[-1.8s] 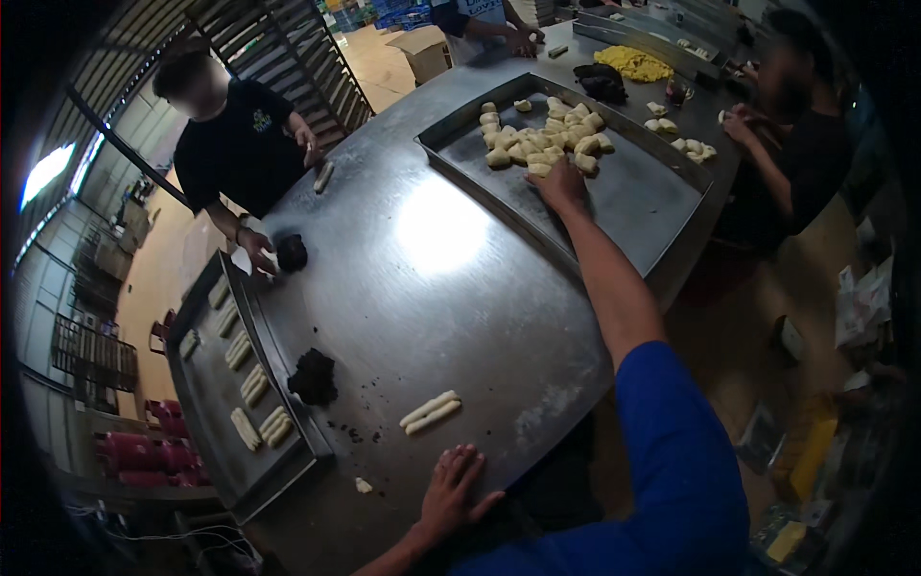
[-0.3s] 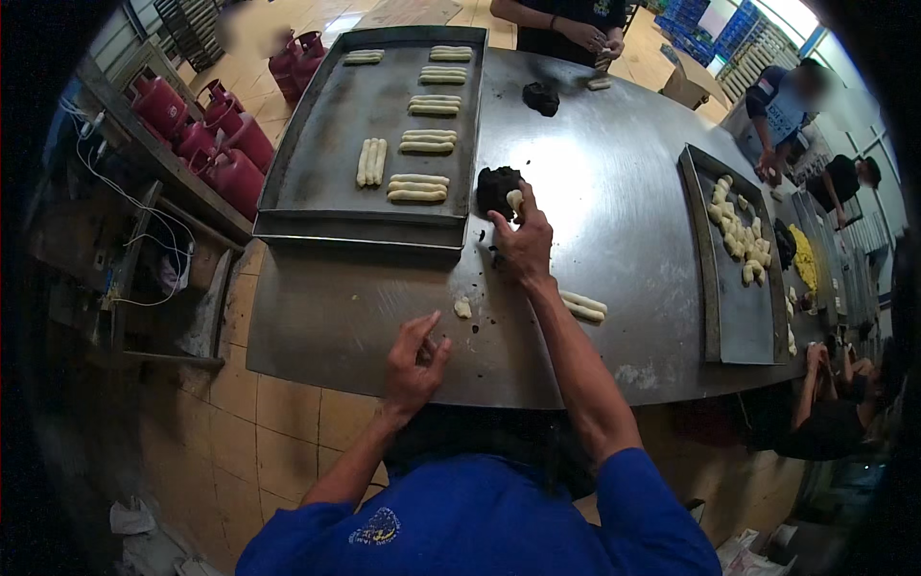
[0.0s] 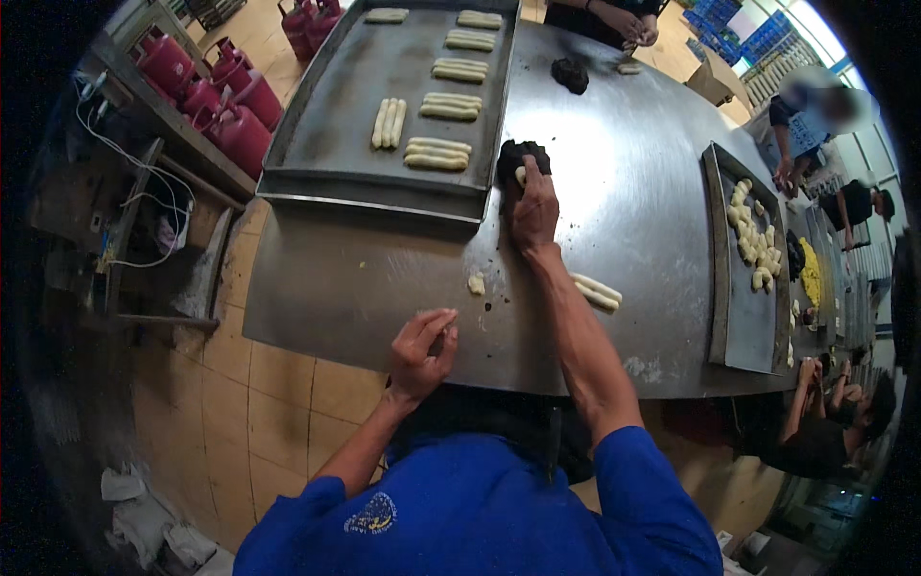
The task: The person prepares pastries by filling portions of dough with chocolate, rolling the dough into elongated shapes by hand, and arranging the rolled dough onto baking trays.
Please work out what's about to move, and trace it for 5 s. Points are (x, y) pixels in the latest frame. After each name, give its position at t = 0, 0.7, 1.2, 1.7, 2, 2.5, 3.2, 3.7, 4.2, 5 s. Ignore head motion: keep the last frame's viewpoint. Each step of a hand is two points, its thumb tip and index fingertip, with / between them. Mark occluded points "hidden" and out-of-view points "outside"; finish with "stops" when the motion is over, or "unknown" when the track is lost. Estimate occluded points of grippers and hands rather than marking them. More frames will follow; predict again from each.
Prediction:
pale dough piece: (521, 174) (492, 277) (507, 276) (544, 278) (593, 259) (593, 270) (593, 271) (592, 270) (595, 266) (596, 261)
left hand: (450, 330)/(451, 313) (445, 316)/(449, 303) (482, 280)/(495, 276) (540, 265)/(541, 262) (596, 259)/(590, 260) (579, 261)/(564, 242) (588, 263)/(556, 240) (589, 261)/(556, 241) stops
right hand: (514, 180)/(527, 156) (482, 285)/(489, 260) (520, 278)/(527, 268) (553, 284)/(555, 270) (599, 270)/(600, 257) (607, 269)/(630, 264) (603, 269)/(622, 257) (602, 269)/(621, 258) (606, 264)/(626, 262) (605, 257)/(624, 260)

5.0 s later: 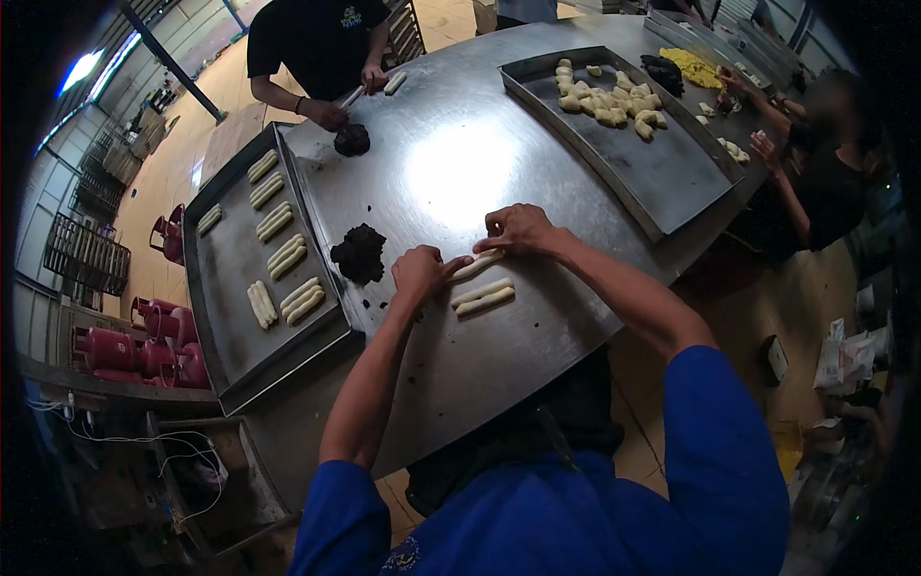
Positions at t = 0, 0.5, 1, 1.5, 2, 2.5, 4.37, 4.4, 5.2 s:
pale dough piece: (478, 264) (475, 263) (473, 263) (475, 263) (481, 275) (487, 280) hidden hidden hidden
bunch of dough rolls: (482, 295) (482, 295) (482, 295) (482, 295) (482, 295) (486, 294) (220, 235) (221, 233) (244, 250)
left hand: (473, 263)/(436, 274) (469, 260)/(433, 273) (467, 259)/(433, 270) (454, 263)/(444, 251) (459, 285)/(461, 268) (485, 315)/(470, 277) (381, 438)/(361, 430) (382, 435)/(363, 428) (380, 432)/(369, 427)
right hand: (479, 255)/(501, 239) (475, 255)/(496, 238) (475, 254)/(497, 238) (496, 249)/(494, 236) (504, 264)/(503, 261) (530, 279)/(513, 266) (220, 220)/(212, 217) (221, 220)/(213, 218) (269, 250)/(268, 242)

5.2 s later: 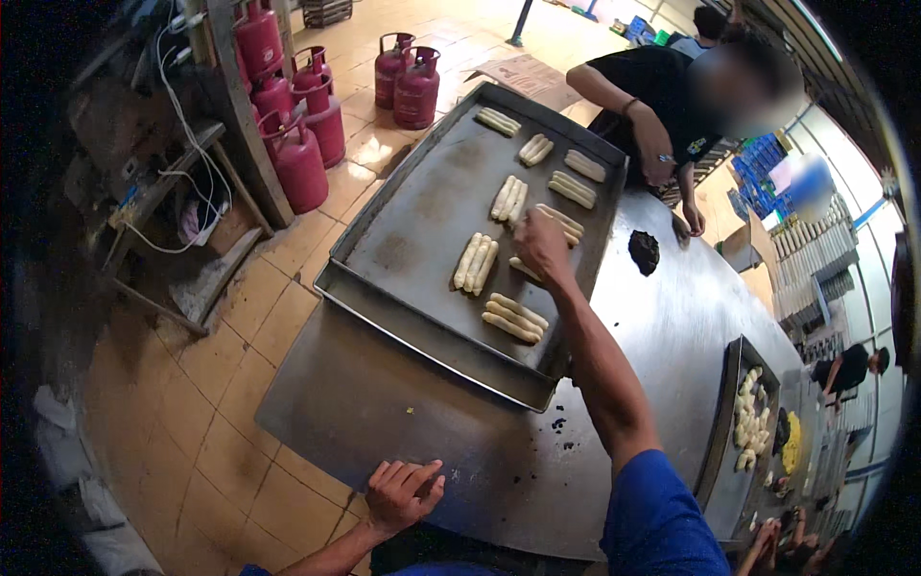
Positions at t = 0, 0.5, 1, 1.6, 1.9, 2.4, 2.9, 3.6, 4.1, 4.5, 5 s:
pale dough piece: hidden hidden hidden (727, 456) (634, 486) (609, 498) (591, 373) (564, 396) (585, 454) (598, 474) (602, 493)
left hand: (439, 480)/(435, 466) (435, 477)/(427, 473) (427, 464)/(421, 449) (483, 476)/(480, 454) (626, 500)/(631, 472) (590, 508)/(615, 486) (509, 482)/(516, 459) (507, 475)/(512, 460) (574, 427)/(586, 434) (602, 466)/(600, 457) (605, 491)/(595, 482)
right hand: (519, 227)/(524, 219) (522, 249)/(529, 232) (739, 441)/(742, 441) (729, 453)/(726, 452) (646, 491)/(648, 470) (611, 503)/(605, 477) (572, 377)/(604, 362) (569, 396)/(583, 376) (611, 458)/(594, 447) (610, 476)/(609, 465) (609, 499)/(614, 489)

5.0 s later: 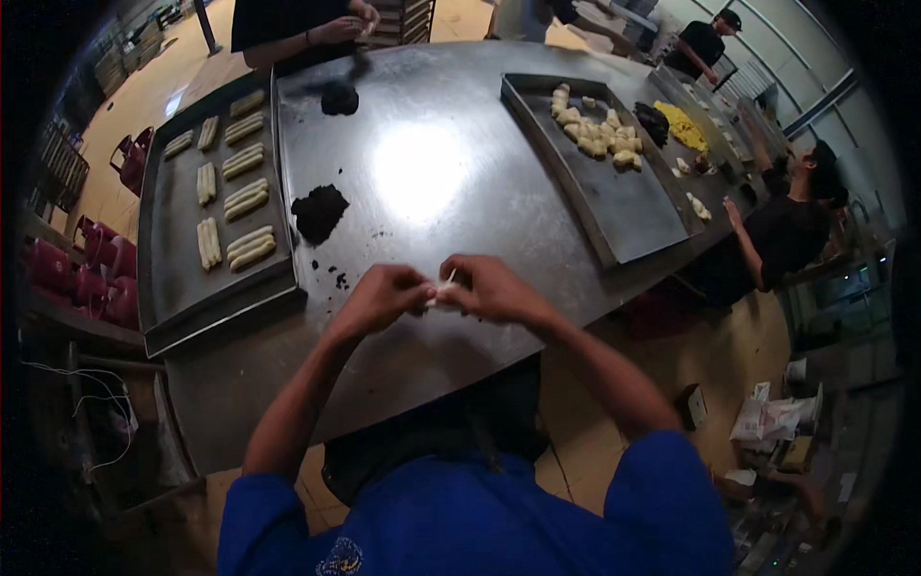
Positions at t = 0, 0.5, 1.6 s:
pale dough piece: (440, 294) (459, 286) (457, 283)
left hand: (437, 290)/(432, 290) (439, 288)/(415, 281) (442, 280)/(409, 277)
right hand: (444, 293)/(449, 281) (476, 285)/(497, 271) (459, 277)/(483, 264)

